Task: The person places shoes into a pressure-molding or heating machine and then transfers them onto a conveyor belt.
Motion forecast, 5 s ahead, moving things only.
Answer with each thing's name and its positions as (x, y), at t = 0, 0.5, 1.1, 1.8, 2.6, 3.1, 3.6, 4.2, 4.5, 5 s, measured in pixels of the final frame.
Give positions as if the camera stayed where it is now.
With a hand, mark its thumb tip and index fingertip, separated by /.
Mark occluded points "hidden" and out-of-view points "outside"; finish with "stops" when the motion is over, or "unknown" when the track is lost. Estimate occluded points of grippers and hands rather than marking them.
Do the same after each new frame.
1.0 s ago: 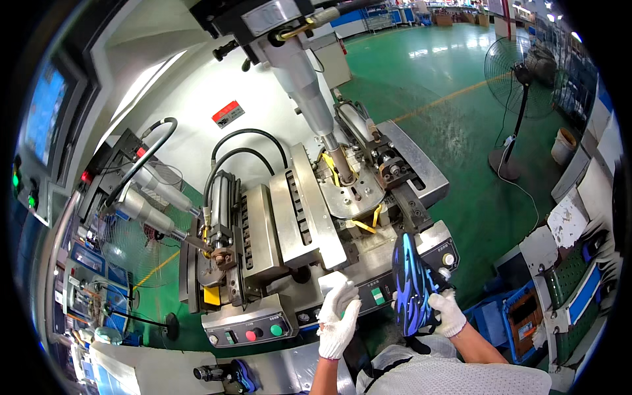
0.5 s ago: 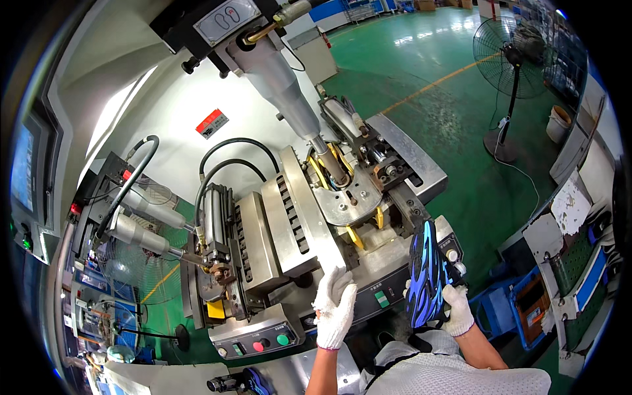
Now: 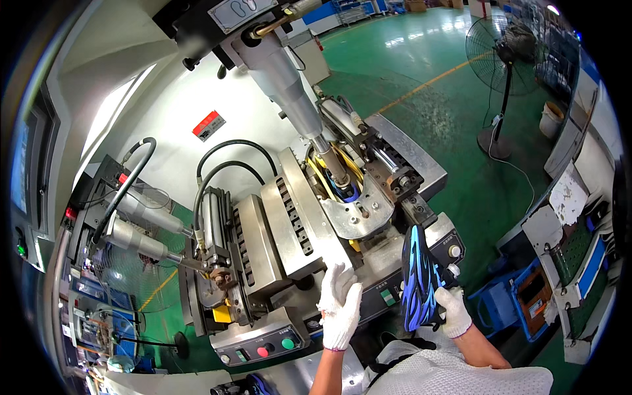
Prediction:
black and blue sneaker: (420, 278) (433, 261) (446, 261) (336, 184) hidden hidden (326, 170) stops
black and blue sneaker: (344, 188) (344, 188) (337, 188) (343, 318) outside outside hidden hidden hidden hidden
black and blue sneaker: hidden hidden hidden hidden outside outside outside (291, 305) (288, 308) (284, 301)
left hand: (354, 285)/(334, 264) (340, 209)/(321, 201) (335, 192)/(329, 196) outside outside outside outside/(272, 389) (282, 360)/(270, 354) (284, 363)/(274, 357) (285, 365)/(274, 359)
right hand: (436, 290)/(419, 279) (437, 286)/(435, 290) (453, 300)/(452, 298) (340, 190)/(349, 184) (378, 306)/(352, 288) (361, 374)/(346, 356) (308, 385)/(309, 390) (312, 306)/(289, 308) (308, 309)/(288, 307) (298, 306)/(286, 301)

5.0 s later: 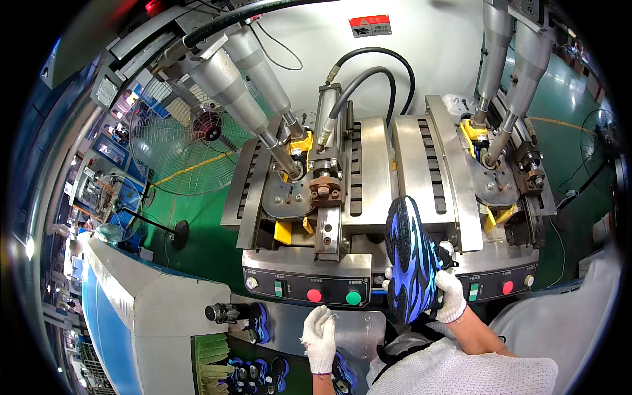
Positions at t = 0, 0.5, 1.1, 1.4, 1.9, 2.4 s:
black and blue sneaker: (413, 260) (414, 272) (408, 278) (406, 272) (425, 274) (295, 200)
black and blue sneaker: hidden (300, 174) (300, 174) (300, 174) (310, 170) (221, 280)
left hand: (331, 321)/(319, 309) (336, 320)/(325, 307) (316, 295)/(306, 276) (304, 217)/(303, 199) (316, 180)/(307, 163) (265, 301)/(242, 286)
right hand: (437, 274)/(402, 257) (437, 287)/(416, 267) (430, 293)/(409, 277) (423, 294)/(412, 276) (434, 287)/(433, 279) (301, 190)/(302, 186)

